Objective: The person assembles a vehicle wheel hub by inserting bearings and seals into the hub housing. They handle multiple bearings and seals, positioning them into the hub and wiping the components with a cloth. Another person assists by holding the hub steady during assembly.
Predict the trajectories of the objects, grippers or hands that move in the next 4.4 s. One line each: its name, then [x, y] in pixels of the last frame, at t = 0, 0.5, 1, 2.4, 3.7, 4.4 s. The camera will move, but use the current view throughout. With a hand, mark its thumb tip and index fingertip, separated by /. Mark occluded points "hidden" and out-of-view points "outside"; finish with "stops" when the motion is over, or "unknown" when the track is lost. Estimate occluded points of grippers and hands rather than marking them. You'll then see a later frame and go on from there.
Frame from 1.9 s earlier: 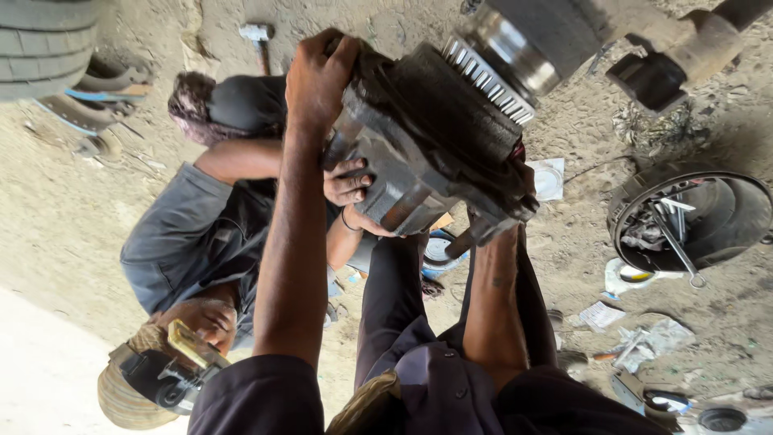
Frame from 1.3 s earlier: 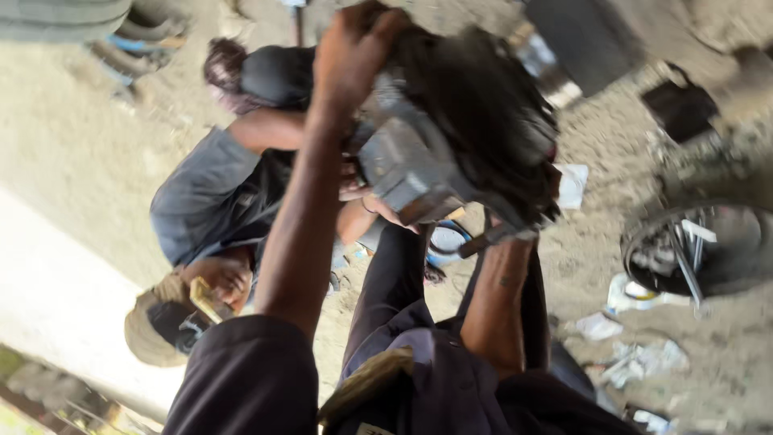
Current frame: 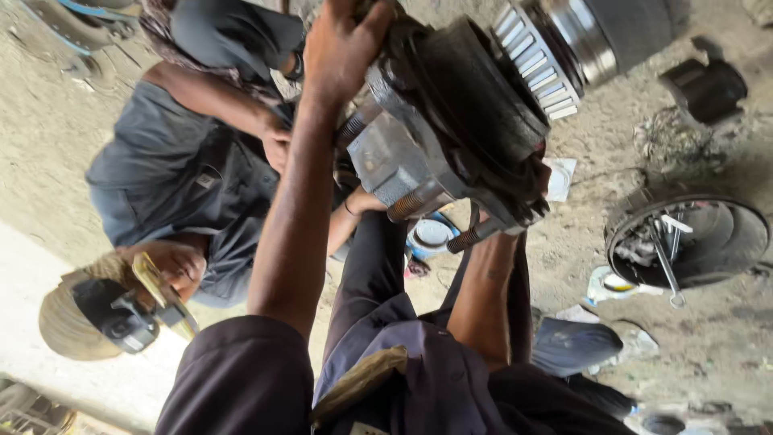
dark metal wheel hub with studs: [444, 130] [450, 132] [428, 157] [431, 200] [512, 185] [509, 190]
dirty maroon cloth rag: hidden hidden [520, 143] [517, 166] [581, 159] [576, 166]
left hand: [384, 7]/outside [383, 20]/[382, 17] [339, 85]/[345, 79] [364, 185]/[373, 181] [440, 161]/[448, 160] [440, 166]/[442, 164]
right hand: [529, 159]/[508, 154] [536, 152]/[514, 147] [513, 155]/[491, 151] [522, 171]/[505, 172] [589, 172]/[577, 172] [585, 171]/[570, 172]

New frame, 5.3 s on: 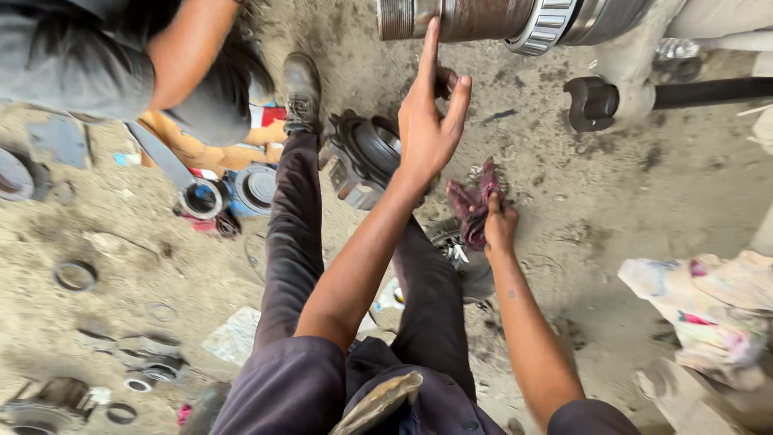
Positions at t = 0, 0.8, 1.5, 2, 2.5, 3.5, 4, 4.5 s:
dirty maroon cloth rag: [472, 203] [412, 241] [369, 216] [336, 278] [292, 306] [336, 312] [308, 338] [149, 348]
left hand: [465, 79]/[429, 19] [448, 102]/[414, 3] [329, 235]/[311, 201] [336, 288]/[322, 253] [281, 320]/[242, 295] [222, 386]/[225, 380] [224, 400]/[234, 391] [194, 412]/[205, 402]
right hand: [493, 194]/[483, 198] [424, 203]/[419, 206] [385, 198]/[376, 191] [323, 264]/[308, 256] [305, 284]/[293, 278] [315, 303]/[324, 281] [288, 336]/[301, 319] [123, 349]/[144, 330]

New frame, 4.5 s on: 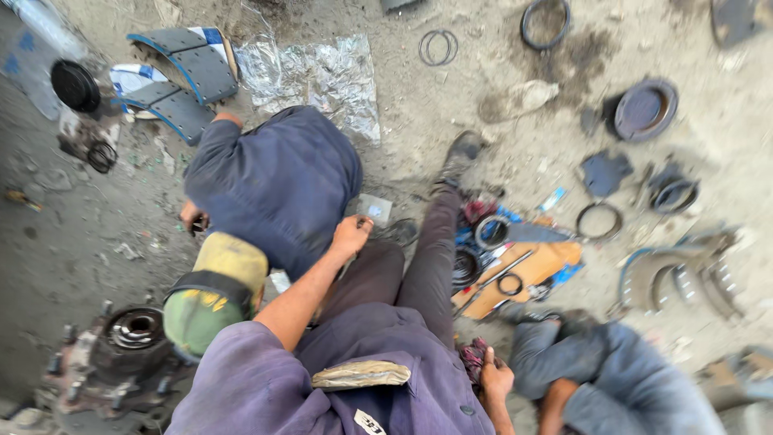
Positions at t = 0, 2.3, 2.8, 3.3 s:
dirty maroon cloth rag: [475, 359] outside outside outside
right hand: [488, 343]/[484, 353] outside outside outside

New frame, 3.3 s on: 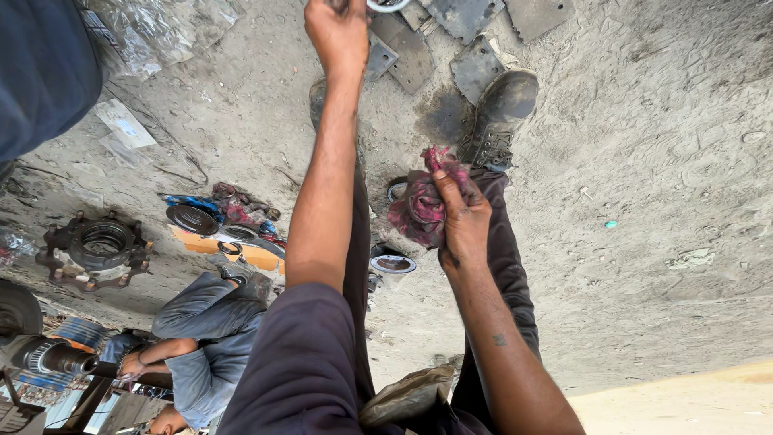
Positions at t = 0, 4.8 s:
dirty maroon cloth rag: [425, 203] [459, 199]
right hand: [443, 176]/[440, 174] [487, 159]/[477, 154]

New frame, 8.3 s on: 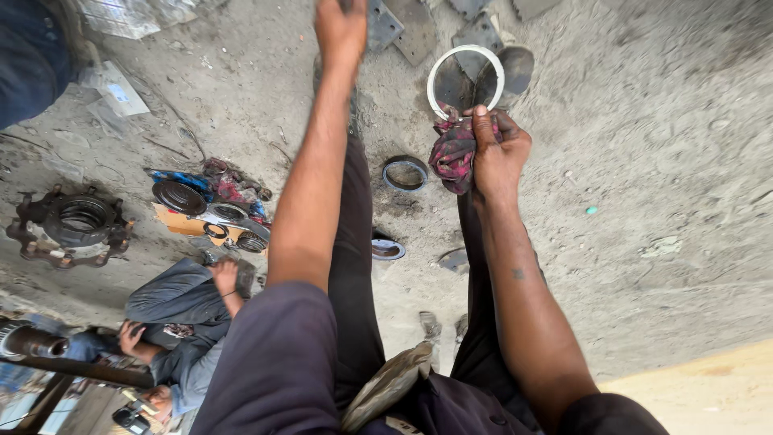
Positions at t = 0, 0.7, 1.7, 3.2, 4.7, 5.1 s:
dirty maroon cloth rag: [455, 152] [294, 428] outside outside outside outside
thin metal spacer ring: [466, 82] [274, 280] [203, 313] [71, 387] stops
left hand: outside outside [179, 428]/[176, 426] [177, 400]/[183, 389] outside outside
right hand: [479, 108]/[467, 115] [242, 407]/[261, 392] outside/[107, 431] [39, 424]/[64, 418] outside outside

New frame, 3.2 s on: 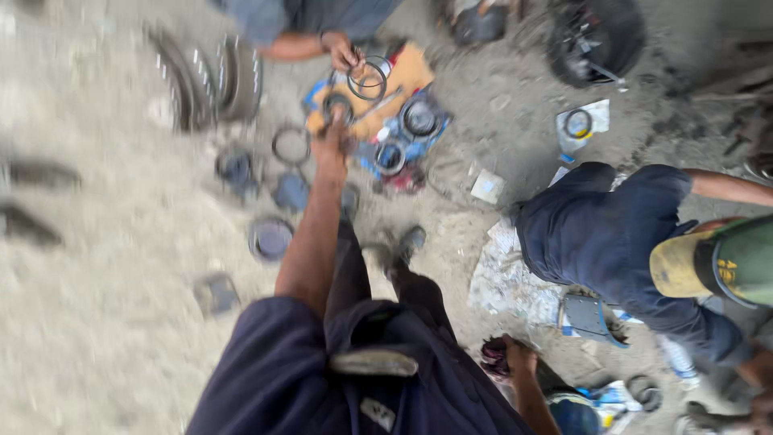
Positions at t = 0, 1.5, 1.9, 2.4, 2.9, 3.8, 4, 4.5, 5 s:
dirty maroon cloth rag: [495, 356] [473, 168] [553, 214] [543, 201] [544, 201] [495, 157] [490, 163] [502, 172] [503, 221]
left hand: [339, 111]/[339, 116] [467, 246]/[487, 203] [491, 282]/[525, 263] [511, 225]/[572, 182] [508, 252]/[523, 230] [501, 173]/[510, 141] [491, 162]/[512, 148] [508, 161]/[506, 126] [517, 204]/[500, 217]
right hand: [499, 327]/[490, 334] [501, 163]/[496, 144] [560, 201]/[539, 193] [561, 187]/[565, 164] [579, 179]/[550, 182] [522, 222]/[457, 178] [549, 246]/[477, 183] [671, 243]/[570, 128] [738, 210]/[756, 148]

